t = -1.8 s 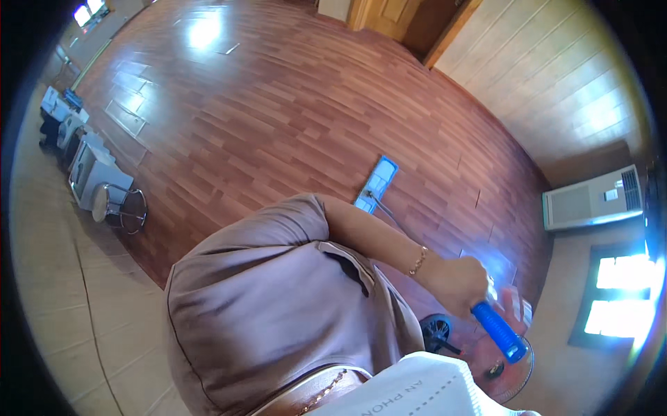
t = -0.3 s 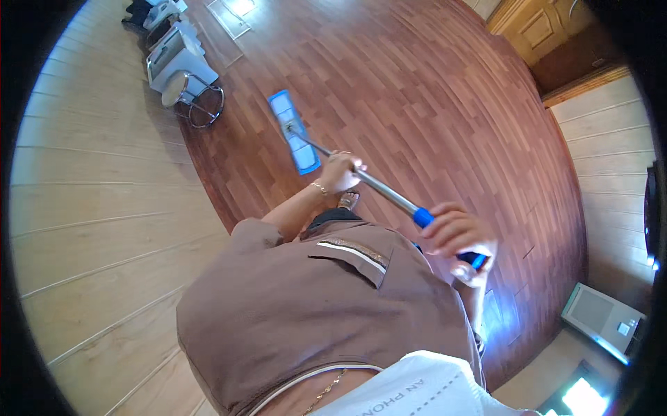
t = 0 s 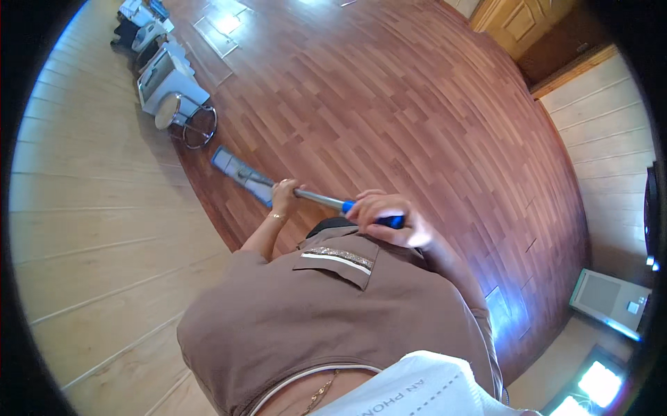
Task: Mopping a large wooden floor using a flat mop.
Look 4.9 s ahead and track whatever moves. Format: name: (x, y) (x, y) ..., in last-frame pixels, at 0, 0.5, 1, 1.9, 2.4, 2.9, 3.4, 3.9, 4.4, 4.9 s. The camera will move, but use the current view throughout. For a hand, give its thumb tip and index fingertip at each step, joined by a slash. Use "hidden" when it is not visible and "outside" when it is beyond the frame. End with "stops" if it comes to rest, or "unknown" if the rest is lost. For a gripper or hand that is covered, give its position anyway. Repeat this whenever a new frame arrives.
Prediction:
blue flat mop with metal pole: (246, 176) (266, 168) (440, 148) (522, 335) (533, 322) (551, 254) (515, 175) (486, 175) (525, 275) (499, 343)
left hand: (306, 186)/(297, 191) (308, 182)/(301, 183) (411, 208)/(412, 202) (446, 354)/(447, 357) (472, 338)/(472, 342) (493, 297)/(496, 299) (481, 229)/(477, 218) (463, 223)/(458, 216) (461, 307)/(463, 301) (422, 351)/(423, 354)
right hand: (368, 233)/(369, 232) (369, 226)/(368, 224) (473, 311)/(475, 313) outside (497, 380)/(491, 381) (512, 358)/(511, 356) (515, 310)/(511, 302) (507, 304)/(503, 301) (460, 392)/(457, 386) outside

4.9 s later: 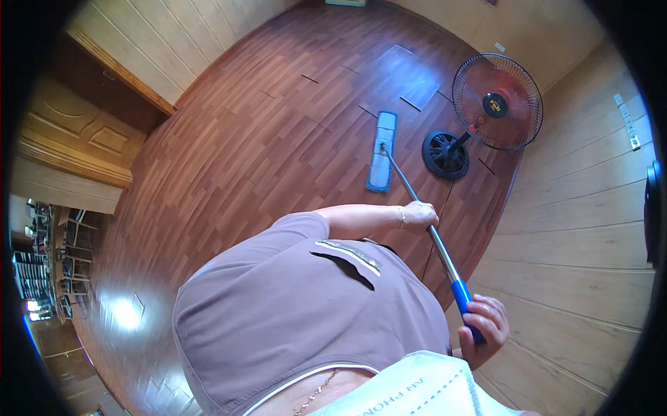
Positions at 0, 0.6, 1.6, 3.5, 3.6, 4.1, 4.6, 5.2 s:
blue flat mop with metal pole: (384, 149) (253, 176) (150, 303) (294, 221) (271, 234) (167, 300) (163, 357) (178, 384)
left hand: (423, 231)/(426, 228) (354, 216)/(358, 212) (207, 286)/(202, 288) (415, 259)/(416, 255) (404, 258)/(405, 253) (246, 267)/(245, 270) (216, 323)/(213, 324) (216, 336)/(214, 346)
right hand: (458, 329)/(469, 316) (402, 341)/(402, 306) (190, 313)/(197, 312) (488, 381)/(499, 374) (493, 375)/(503, 365) (251, 329)/(255, 320) (208, 347)/(207, 346) (191, 375)/(191, 372)

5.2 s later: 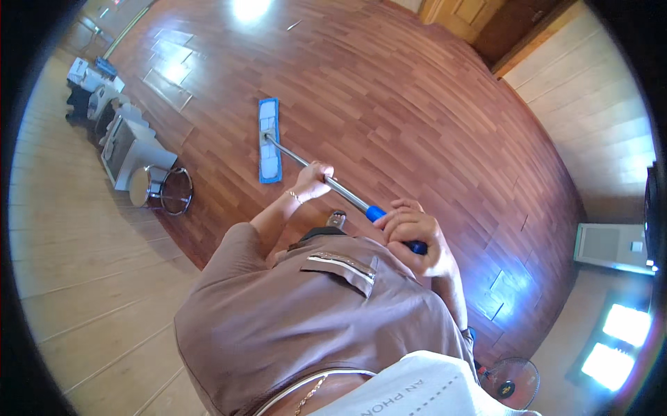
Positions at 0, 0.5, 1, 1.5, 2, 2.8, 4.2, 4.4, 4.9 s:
blue flat mop with metal pole: (268, 137) (427, 222) (496, 260) (504, 278) (500, 349) (441, 395) (493, 321) (493, 325) (468, 283)
left hand: (334, 181)/(321, 180) (431, 240)/(418, 235) (408, 247)/(422, 195) (471, 351)/(474, 330) (496, 366)/(507, 355) (454, 370)/(460, 371) (463, 410)/(472, 398) outside (441, 365)/(451, 357)
right hand: (388, 249)/(391, 248) (446, 407)/(452, 383) (409, 250)/(414, 244) (424, 233)/(426, 231) (463, 282)/(459, 287) (427, 341)/(425, 346) (447, 319)/(452, 318) (474, 358)/(483, 351) outside

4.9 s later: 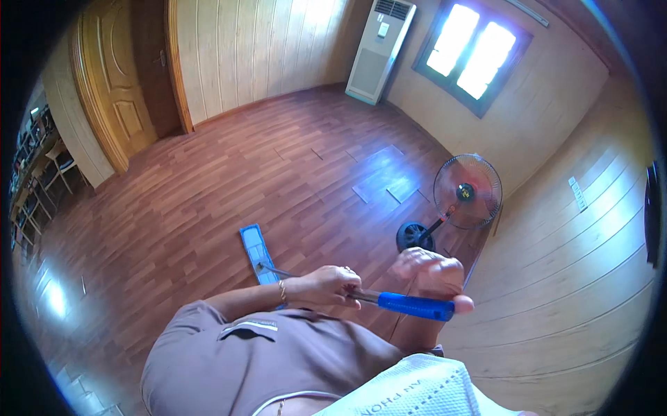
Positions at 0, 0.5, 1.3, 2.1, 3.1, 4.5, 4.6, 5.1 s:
blue flat mop with metal pole: (261, 265) (242, 263) (284, 269) (309, 137) (220, 268) (208, 279) (209, 283) (236, 312)
left hand: (356, 307)/(351, 293) (328, 291)/(330, 288) (343, 262)/(339, 262) (319, 170)/(316, 174) (259, 253)/(256, 261) (252, 263)/(252, 264) (251, 265)/(251, 265) (254, 277)/(254, 282)
right hand: (464, 295)/(424, 265) (458, 355)/(444, 331) (461, 242)/(448, 237) (371, 52)/(365, 60) (321, 191)/(319, 192) (311, 267)/(310, 266) (314, 264)/(311, 263) (312, 223)/(309, 224)

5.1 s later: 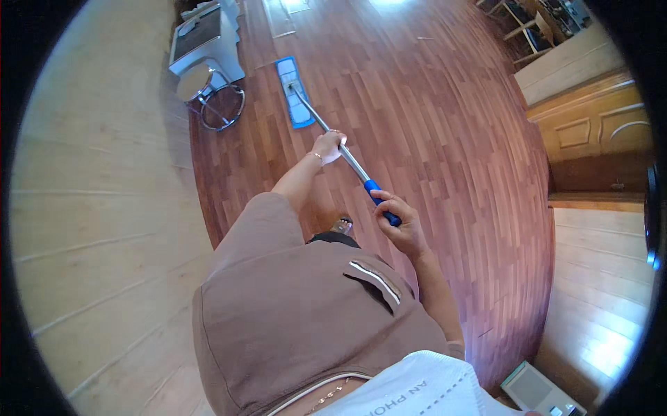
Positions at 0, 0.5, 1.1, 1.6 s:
blue flat mop with metal pole: (293, 89) (300, 68) (286, 70) (333, 63)
left hand: (346, 150)/(340, 147) (372, 141)/(363, 141) (356, 130)/(342, 132) (383, 135)/(372, 133)
right hand: (380, 219)/(378, 213) (500, 148)/(490, 134) (474, 122)/(470, 119) (487, 141)/(461, 77)

